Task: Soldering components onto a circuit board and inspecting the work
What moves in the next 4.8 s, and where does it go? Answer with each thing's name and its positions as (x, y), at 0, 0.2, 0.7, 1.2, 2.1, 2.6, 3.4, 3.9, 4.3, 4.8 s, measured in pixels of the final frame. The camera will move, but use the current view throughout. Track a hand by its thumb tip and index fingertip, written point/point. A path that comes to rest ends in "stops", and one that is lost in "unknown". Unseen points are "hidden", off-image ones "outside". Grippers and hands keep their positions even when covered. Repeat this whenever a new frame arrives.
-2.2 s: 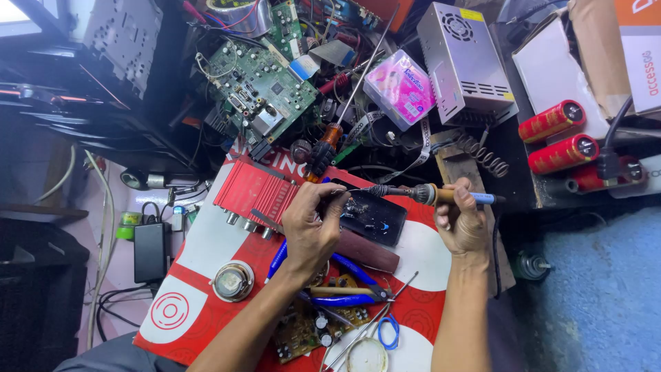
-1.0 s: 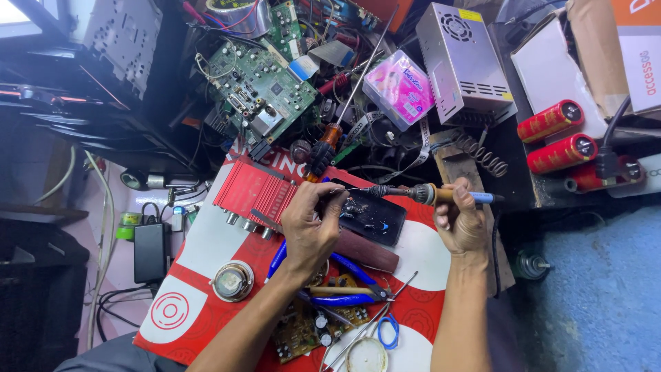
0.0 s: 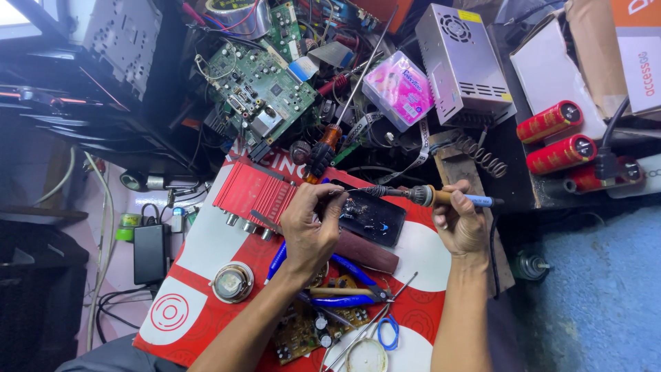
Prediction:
small component with thin wire lead: (347, 190) (348, 190) (346, 189) (342, 189) (343, 188) (343, 188) (365, 210) hidden hidden hidden
left hand: (344, 192)/(342, 190) (345, 192)/(342, 190) (345, 191)/(341, 189) (345, 189)/(338, 187) (345, 190)/(338, 188) (343, 190)/(336, 188) (366, 215)/(365, 212) (371, 219)/(360, 217) (349, 191)/(344, 199) (337, 240)/(335, 241)
right hand: (455, 191)/(448, 190) (459, 186)/(449, 189) (472, 180)/(456, 184) (467, 187)/(454, 187) (459, 193)/(453, 191) (459, 192)/(451, 190) (454, 190)/(452, 184) (444, 200)/(446, 190) (438, 205)/(441, 194) (430, 211)/(437, 204)

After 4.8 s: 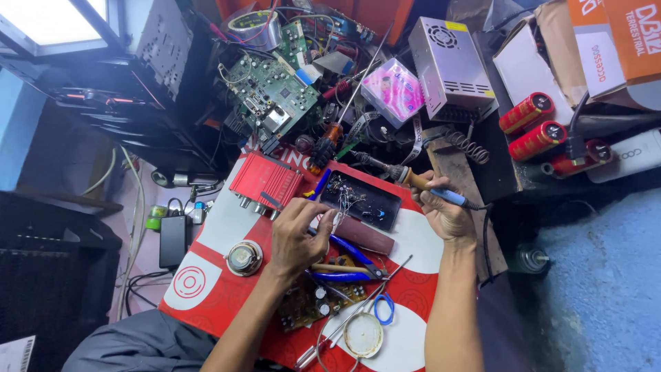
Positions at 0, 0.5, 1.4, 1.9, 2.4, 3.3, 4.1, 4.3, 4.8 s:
yellow and green circuit board: (315, 297) (315, 297) (317, 289) (316, 290) (314, 289) (317, 289) (321, 296) (332, 286) (359, 282)
left hand: (333, 209)/(331, 211) (323, 214)/(322, 212) (343, 276)/(352, 271) (340, 303)/(342, 291) (337, 318)/(326, 294) (313, 308)/(317, 281) (313, 278)/(323, 275) (322, 273)/(331, 259) (351, 307)/(367, 270)
right hand: (422, 194)/(428, 187) (423, 189)/(425, 178) (428, 187)/(430, 178) (426, 186)/(428, 177) (428, 182)/(429, 174) (426, 182)/(423, 177) (429, 178)/(428, 174) stops

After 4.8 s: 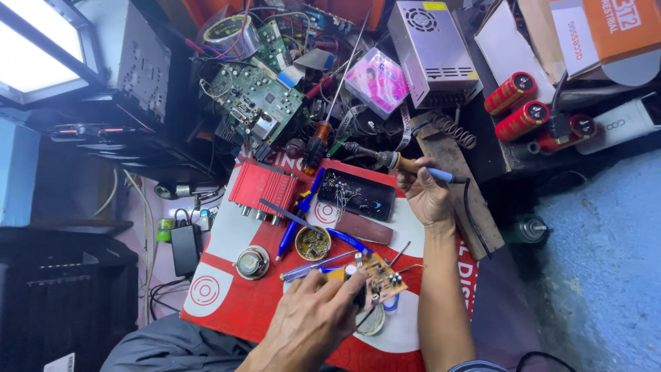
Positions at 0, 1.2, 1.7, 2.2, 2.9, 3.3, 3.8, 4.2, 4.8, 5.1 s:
soldering iron with wooden and blue handle: (400, 163) (405, 163) (409, 164) (400, 164) (416, 162) (414, 160) (411, 155) (415, 159) (421, 166) (420, 171)
yellow and green circuit board: (359, 281) (352, 234) (342, 211) (354, 216) (344, 189) (336, 189) (327, 163) stops
left hand: (353, 307)/(364, 272) (334, 250)/(346, 240) (342, 241)/(323, 213) (360, 245)/(338, 212) (346, 210)/(326, 183) (341, 211)/(318, 184) (342, 178)/(308, 155) (347, 191)/(315, 164) (338, 189)/(313, 164) (339, 189)/(313, 163)
right hand: (422, 170)/(419, 165) (429, 170)/(422, 161) (436, 169)/(424, 158) (420, 174)/(418, 167) (435, 176)/(435, 166) (438, 173)/(434, 163) (426, 172)/(429, 166) (428, 176)/(433, 170) (432, 187)/(442, 183) (434, 192)/(444, 188)

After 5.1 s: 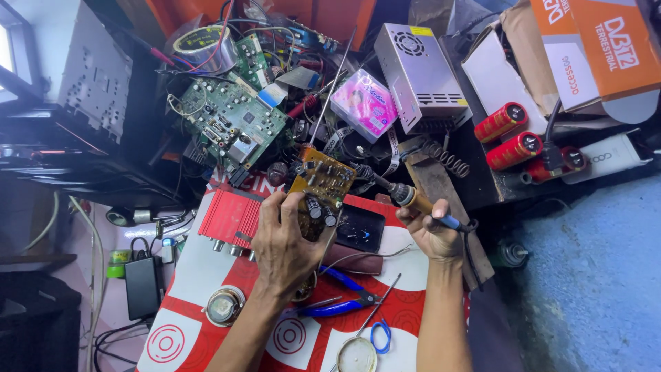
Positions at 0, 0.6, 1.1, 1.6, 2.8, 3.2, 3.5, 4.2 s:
soldering iron with wooden and blue handle: (412, 198) (413, 185) (407, 179) (406, 171) (398, 161) (400, 162) (403, 160) (389, 159)
yellow and green circuit board: (318, 196) (320, 200) (334, 207) (341, 217) (353, 220) (357, 216) stops
left hand: (330, 220)/(302, 193) (337, 224)/(303, 195) (332, 229)/(321, 197) (330, 232)/(341, 202) (328, 200)/(356, 213) (349, 228)/(342, 220) (328, 211)/(335, 216) (332, 206)/(348, 215)
right hand: (426, 220)/(437, 216) (432, 209)/(435, 200) (439, 204)/(430, 201) (440, 197)/(427, 192) (390, 190)/(410, 186) (391, 189)/(410, 185) (404, 187)/(414, 183) (405, 181)/(404, 175)

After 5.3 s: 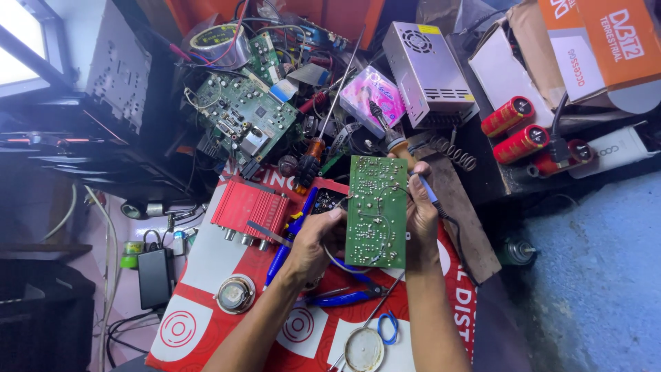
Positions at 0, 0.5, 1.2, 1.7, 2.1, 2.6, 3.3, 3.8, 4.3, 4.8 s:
left hand: (340, 212)/(357, 225) (340, 214)/(356, 232) (342, 217)/(358, 234) (341, 218)/(357, 234) (348, 217)/(369, 234) (378, 237)/(375, 228) (364, 234)/(360, 229) (355, 240)/(363, 228) (357, 240)/(349, 230) (351, 235)/(345, 231)
right hand: (415, 174)/(416, 168) (419, 169)/(415, 166) (430, 168)/(422, 167) (429, 166)/(424, 164) (433, 166)/(422, 168) (428, 164)/(421, 164) (434, 164)/(421, 164) (430, 163)/(413, 163) (431, 166)/(399, 158) (437, 160)/(399, 151)

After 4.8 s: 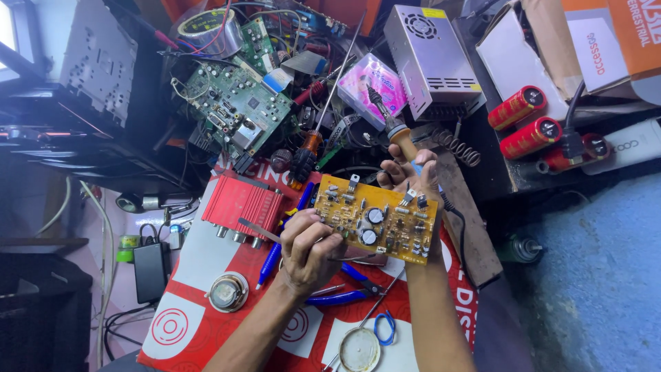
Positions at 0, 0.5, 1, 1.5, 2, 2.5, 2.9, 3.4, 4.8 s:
soldering iron with wooden and blue handle: (401, 136) (400, 137) (400, 137) (400, 137) (399, 138) (395, 138) (392, 141) (377, 146) (378, 145)
yellow and green circuit board: (374, 218) (373, 217) (373, 218) (375, 218) (375, 218) (375, 217) (373, 210) (361, 199) (381, 204)
left hand: (345, 240)/(339, 236) (339, 230)/(337, 232) (336, 229)/(336, 234) (340, 232)/(339, 237) (341, 232)/(339, 237) (341, 232)/(339, 237) (343, 234)/(341, 239) (358, 241)/(345, 244) (341, 222)/(338, 208)
right hand: (440, 158)/(399, 148) (438, 159)/(396, 152) (434, 162)/(394, 153) (434, 163)/(392, 153) (438, 156)/(392, 147) (432, 160)/(387, 153) (441, 161)/(408, 155) (419, 212)/(403, 167) (439, 176)/(388, 160)

